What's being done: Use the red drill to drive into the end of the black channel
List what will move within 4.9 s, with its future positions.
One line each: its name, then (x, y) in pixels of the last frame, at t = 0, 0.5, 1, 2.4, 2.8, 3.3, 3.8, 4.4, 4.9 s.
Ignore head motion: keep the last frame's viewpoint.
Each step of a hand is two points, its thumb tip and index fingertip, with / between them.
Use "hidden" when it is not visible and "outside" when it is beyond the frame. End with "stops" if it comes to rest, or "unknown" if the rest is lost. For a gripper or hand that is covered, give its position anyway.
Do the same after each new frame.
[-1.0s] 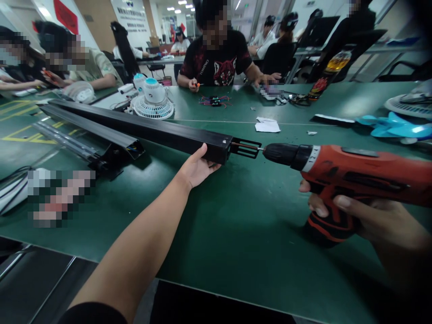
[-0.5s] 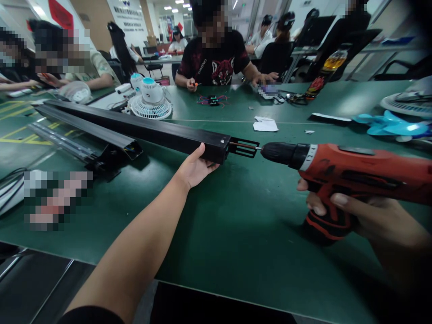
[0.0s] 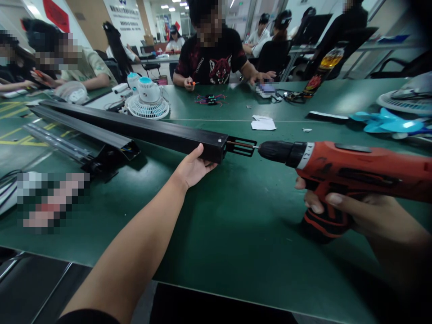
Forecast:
right hand: (328, 197)/(304, 182) (329, 195)/(306, 178) (328, 196)/(304, 183) (333, 196)/(302, 182) (325, 196)/(304, 182) (341, 197)/(309, 180) (331, 195)/(304, 182) (323, 192)/(303, 181) (330, 194)/(304, 182)

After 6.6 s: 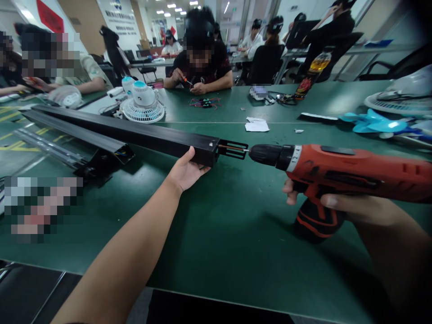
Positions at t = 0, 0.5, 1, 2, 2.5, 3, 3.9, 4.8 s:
right hand: (325, 202)/(297, 173) (323, 204)/(292, 183) (348, 204)/(297, 179) (314, 198)/(292, 186) (318, 202)/(293, 188) stops

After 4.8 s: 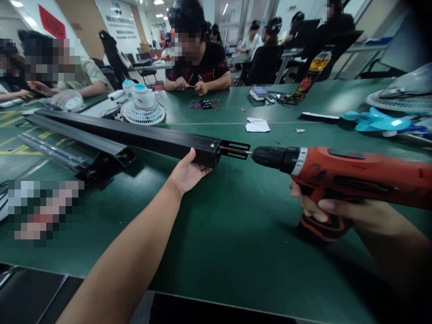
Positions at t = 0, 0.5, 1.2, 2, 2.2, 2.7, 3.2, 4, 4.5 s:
right hand: (323, 205)/(296, 189) (323, 205)/(296, 191) (323, 205)/(296, 191) (323, 206)/(295, 191) (330, 210)/(296, 191) (329, 207)/(296, 191) stops

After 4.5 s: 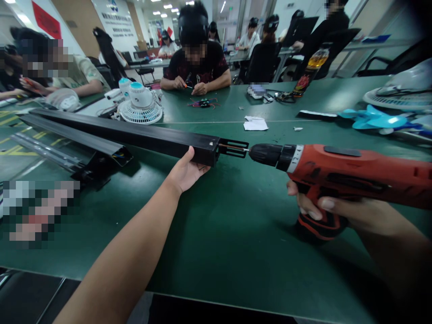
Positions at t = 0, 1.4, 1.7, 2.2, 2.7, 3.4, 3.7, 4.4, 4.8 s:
left hand: (191, 143)/(201, 146) (196, 155)/(200, 150) (197, 158)/(195, 155) (198, 150)/(188, 163) (198, 150)/(198, 154) (200, 162)/(197, 161) (196, 148)/(198, 154) (195, 146)/(198, 153) (195, 147)/(201, 148)

